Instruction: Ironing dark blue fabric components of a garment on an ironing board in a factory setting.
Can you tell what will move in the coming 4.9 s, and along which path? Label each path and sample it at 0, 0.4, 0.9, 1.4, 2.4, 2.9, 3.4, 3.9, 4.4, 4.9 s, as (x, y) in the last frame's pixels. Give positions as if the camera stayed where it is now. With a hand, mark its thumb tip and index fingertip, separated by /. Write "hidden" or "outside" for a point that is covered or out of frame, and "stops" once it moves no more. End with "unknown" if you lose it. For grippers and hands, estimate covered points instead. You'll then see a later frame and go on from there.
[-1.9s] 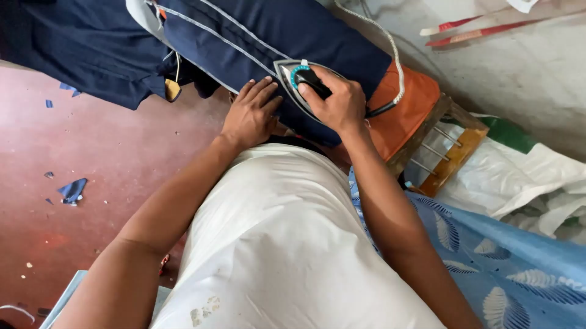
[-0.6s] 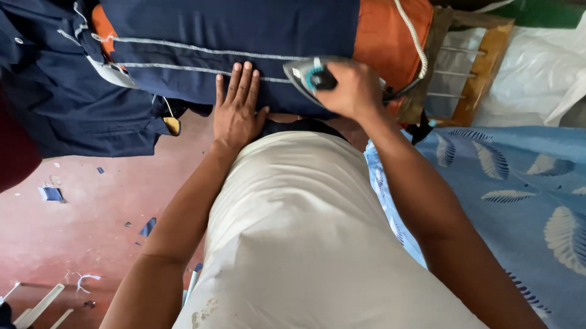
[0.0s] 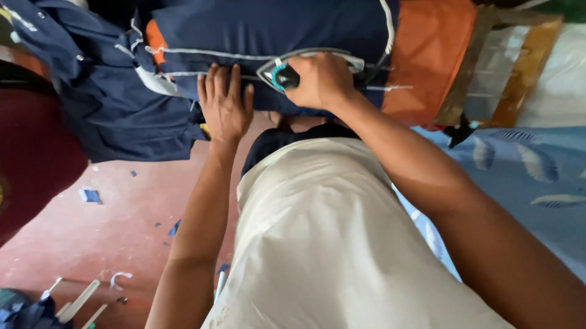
electric iron with teal dial: (307, 73) (251, 62) (332, 77) (373, 84) (240, 69) (179, 56) (238, 70) (297, 83) (242, 70) (165, 49)
navy garment with white seams: (270, 46) (261, 43) (253, 55) (259, 51) (234, 40) (233, 45) (230, 51) (249, 50) (223, 37) (240, 38)
left hand: (250, 85)/(237, 66) (191, 60)/(176, 69) (182, 56)/(151, 49) (180, 58)/(166, 60) (186, 59)/(164, 64) unknown
right hand: (290, 89)/(297, 76) (233, 76)/(232, 34) (314, 87)/(325, 74) (355, 96)/(375, 82) (231, 82)/(249, 62) (170, 71)/(178, 45) unknown

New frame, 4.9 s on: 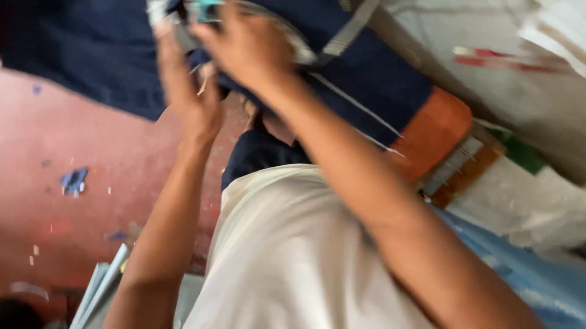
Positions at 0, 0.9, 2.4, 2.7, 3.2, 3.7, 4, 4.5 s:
electric iron with teal dial: (245, 27) (396, 152) (324, 93) (368, 123) (374, 136) (368, 126) (349, 118) (316, 87)
navy garment with white seams: (330, 64) (345, 85) (351, 80) (327, 76) (333, 84) (336, 76) (338, 73) (340, 59)
left hand: (206, 63)/(171, 31) (278, 69)/(259, 30) (277, 77)/(275, 49) (326, 136)/(329, 103) (318, 140)/(325, 112) (314, 131)/(317, 106) (287, 82)/(264, 48) (243, 28)/outside
right hand: (191, 29)/(225, 15) (375, 158)/(394, 140) (302, 100)/(322, 71) (353, 129)/(373, 112) (359, 141)/(370, 122) (351, 134)/(361, 113) (332, 123)/(348, 108) (298, 97)/(316, 78)

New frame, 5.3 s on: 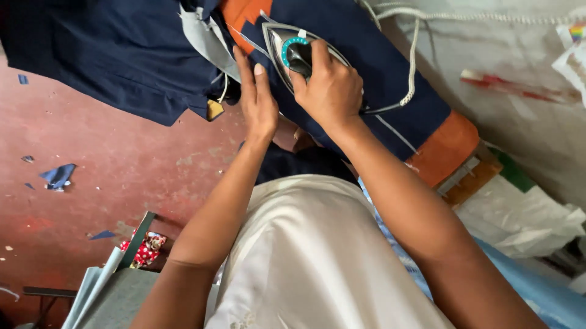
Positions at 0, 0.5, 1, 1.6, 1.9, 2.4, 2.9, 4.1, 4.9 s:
electric iron with teal dial: (306, 62) (275, 40) (402, 149) (424, 175) (405, 159) (383, 139) (454, 203) (468, 196) (468, 196)
navy garment with white seams: (353, 64) (359, 96) (373, 108) (375, 113) (376, 114) (370, 103) (374, 117) (352, 120) (380, 140)
left hand: (256, 68)/(234, 50) (222, 70)/(199, 47) (337, 83)/(314, 42) (345, 96)/(322, 51) (348, 103)/(324, 51) (314, 73)/(293, 31) (332, 89)/(311, 46) (291, 115)/(283, 124) (362, 63)/(348, 77)
right hand: (293, 70)/(314, 49) (244, 39)/(261, 27) (384, 152)/(396, 136) (411, 177)/(419, 168) (392, 161)/(401, 156) (363, 145)/(382, 131) (454, 197)/(467, 192) (469, 215)/(481, 217) (447, 169)/(439, 175)

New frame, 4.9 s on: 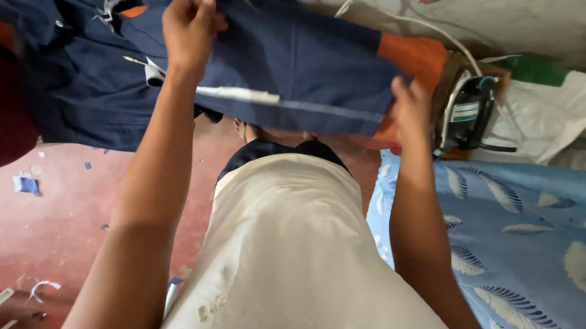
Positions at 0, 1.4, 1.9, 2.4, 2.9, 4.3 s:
navy garment with white seams: (279, 69) (242, 49) (255, 46) (241, 32) (240, 45) (240, 45)
red spray bottle with black nozzle: hidden (420, 159) (425, 167) (411, 158) (292, 115) (374, 94)
left hand: (211, 1)/(210, 20) (327, 107)/(324, 71) (302, 107)/(295, 69) (309, 76)/(292, 34) (193, 136)/(166, 121) (300, 118)/(291, 75)
right hand: (396, 81)/(394, 92) (413, 174)/(432, 161) (430, 173)/(433, 170) (427, 141)/(420, 129) (241, 107)/(265, 114) (349, 67)/(357, 78)

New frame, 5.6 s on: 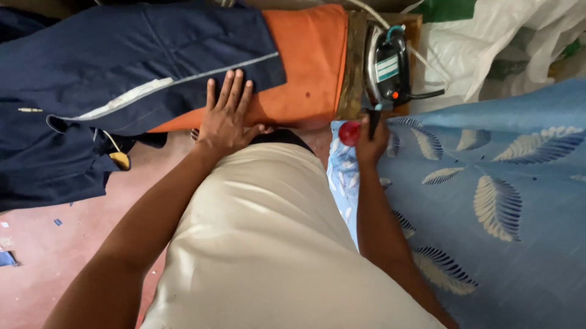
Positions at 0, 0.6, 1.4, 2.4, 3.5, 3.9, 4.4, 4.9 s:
electric iron with teal dial: (388, 68) (388, 68) (354, 61) (227, 85) (234, 87) (278, 62) (238, 75) (213, 79)
navy garment with white seams: (146, 64) (146, 64) (162, 74) (153, 77) (141, 71) (146, 70) (144, 67) (128, 65)
left hand: (264, 127)/(251, 81) (203, 111)/(168, 93) (100, 145)/(127, 143) (53, 149)/(67, 145) (133, 109)/(118, 80) (182, 96)/(155, 69) (174, 104)/(144, 78) (155, 107)/(127, 80)
right hand: (367, 118)/(372, 118) (391, 87)/(413, 76) (342, 58)/(353, 51) (202, 103)/(197, 79) (213, 108)/(206, 87) (251, 77)/(268, 63) (208, 91)/(222, 75) (184, 102)/(191, 81)

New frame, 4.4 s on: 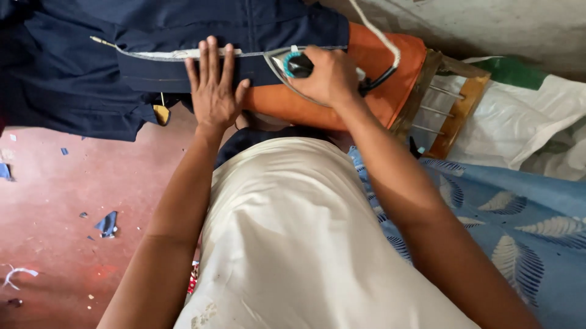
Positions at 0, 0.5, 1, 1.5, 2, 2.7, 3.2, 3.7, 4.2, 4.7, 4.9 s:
electric iron with teal dial: (311, 71) (286, 66) (308, 66) (339, 77) (326, 69) (314, 70) (357, 76) (323, 69) (266, 72) (358, 76) (382, 83)
navy garment with white seams: (233, 35) (220, 28) (217, 29) (219, 29) (216, 29) (221, 26) (224, 25) (221, 24) (216, 23) stops
left hand: (248, 79)/(229, 45) (231, 76)/(213, 42) (231, 73)/(216, 40) (233, 75)/(227, 45) (232, 78)/(225, 47) (231, 75)/(218, 42) (232, 78)/(218, 43) (226, 78)/(214, 45) (213, 81)/(202, 47) (218, 81)/(210, 43) (247, 98)/(255, 61)
right hand: (286, 77)/(304, 67) (260, 80)/(273, 62) (282, 79)/(297, 57) (326, 84)/(332, 65) (307, 85)/(315, 70) (298, 86)/(300, 58) (337, 74)/(353, 55) (303, 85)/(316, 70) (250, 94)/(248, 70) (339, 76)/(351, 56) (370, 81)/(388, 68)

